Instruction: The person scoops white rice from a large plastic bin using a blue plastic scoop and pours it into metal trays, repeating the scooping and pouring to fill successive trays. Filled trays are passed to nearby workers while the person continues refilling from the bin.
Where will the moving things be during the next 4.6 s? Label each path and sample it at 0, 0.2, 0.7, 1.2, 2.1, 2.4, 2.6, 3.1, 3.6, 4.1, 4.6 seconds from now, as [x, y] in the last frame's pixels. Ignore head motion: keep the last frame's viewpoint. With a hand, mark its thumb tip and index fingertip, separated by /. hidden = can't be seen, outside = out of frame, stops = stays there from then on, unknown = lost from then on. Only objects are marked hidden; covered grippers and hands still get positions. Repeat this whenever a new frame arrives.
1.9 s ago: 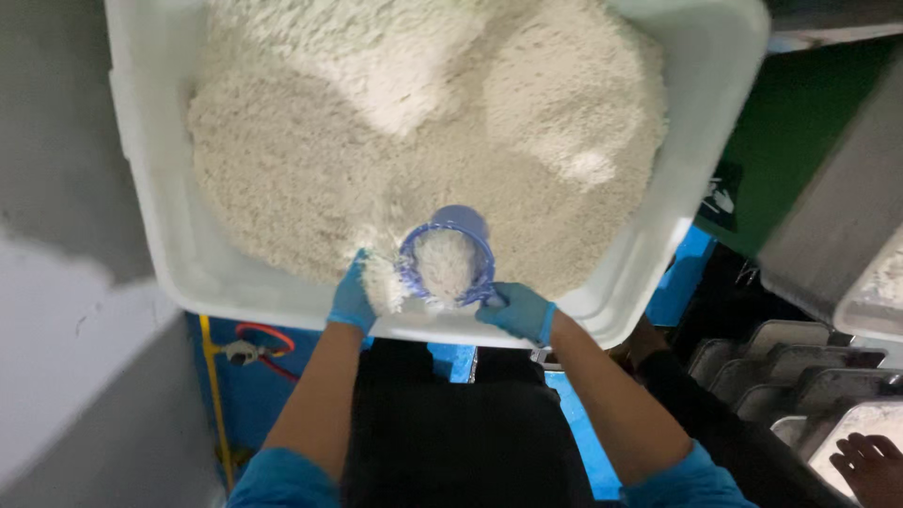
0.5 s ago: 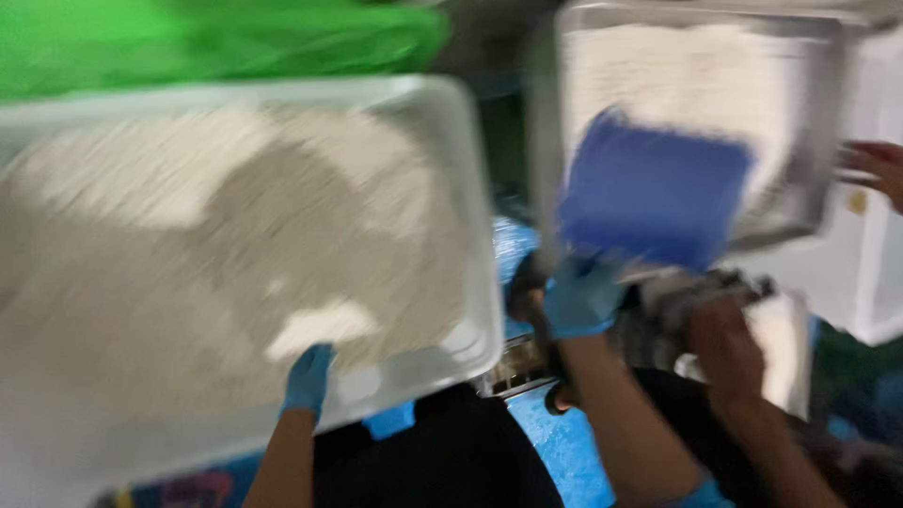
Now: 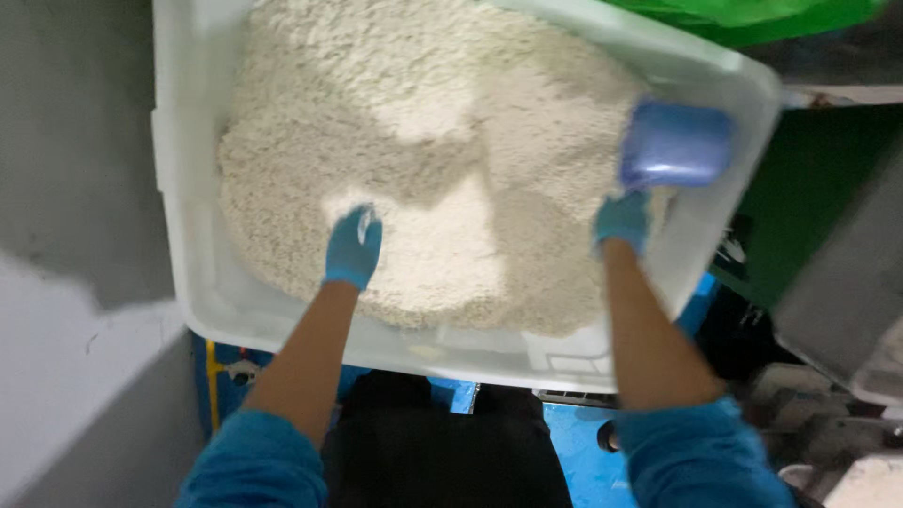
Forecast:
blue plastic scoop: [676, 145] [608, 99] [482, 162] [485, 301] outside outside outside outside [585, 186] [446, 221] [502, 329]
left hand: [387, 206]/[369, 186] [352, 95]/[320, 64] [402, 101]/[404, 109] [425, 265]/[433, 259] [455, 285]/[447, 282] [495, 302]/[493, 297] [513, 313]/[509, 309] [469, 296]/[454, 287] [354, 177]/[317, 150] [372, 199]/[369, 193] [366, 240]/[382, 241]
right hand: [598, 181]/[618, 172] [554, 114]/[563, 129] [467, 198]/[458, 220] [517, 353]/[503, 371] outside outside outside outside [530, 228]/[546, 223] [433, 260]/[431, 281] [557, 392]/[534, 410]

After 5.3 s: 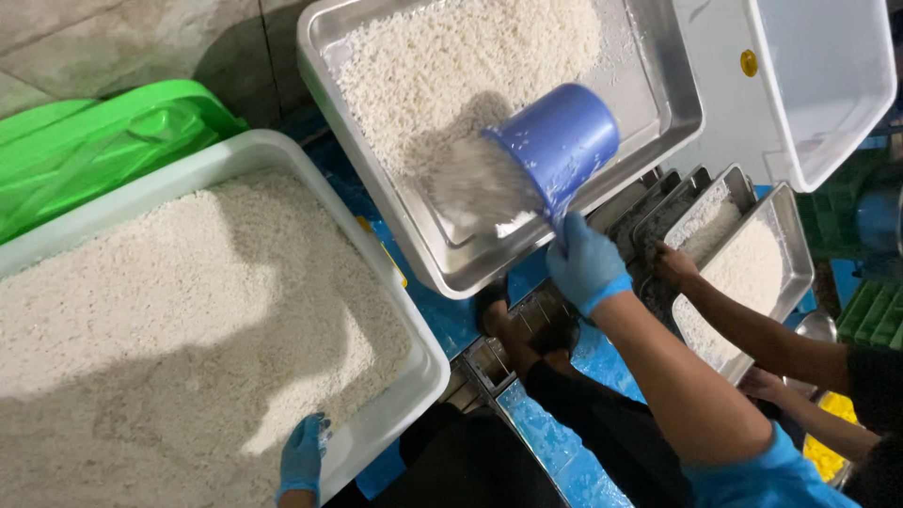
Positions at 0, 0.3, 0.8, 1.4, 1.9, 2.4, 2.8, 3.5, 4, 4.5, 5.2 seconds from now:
blue plastic scoop: [553, 150] [659, 63] [596, 113] [219, 275] [189, 381] [287, 385] [673, 118] [578, 128] [256, 287] [214, 413] [280, 445]
left hand: [313, 411]/[323, 406] [307, 402]/[315, 396] [245, 426]/[235, 426] [27, 406]/outside [83, 430]/[125, 398] [148, 420]/[115, 423] [290, 374]/[296, 369] [274, 397]/[279, 391] [117, 480]/outside [138, 457]/[150, 445] [195, 474]/[182, 465]
right hand: [555, 238]/[570, 235] [616, 161]/[638, 140] [582, 168]/[609, 137] [205, 326]/[205, 320] [217, 412]/[232, 416] [353, 443]/[350, 445] [653, 246]/[645, 225] [507, 238]/[525, 203] [267, 343]/[261, 318] [221, 463]/[254, 457] [328, 459]/[345, 472]

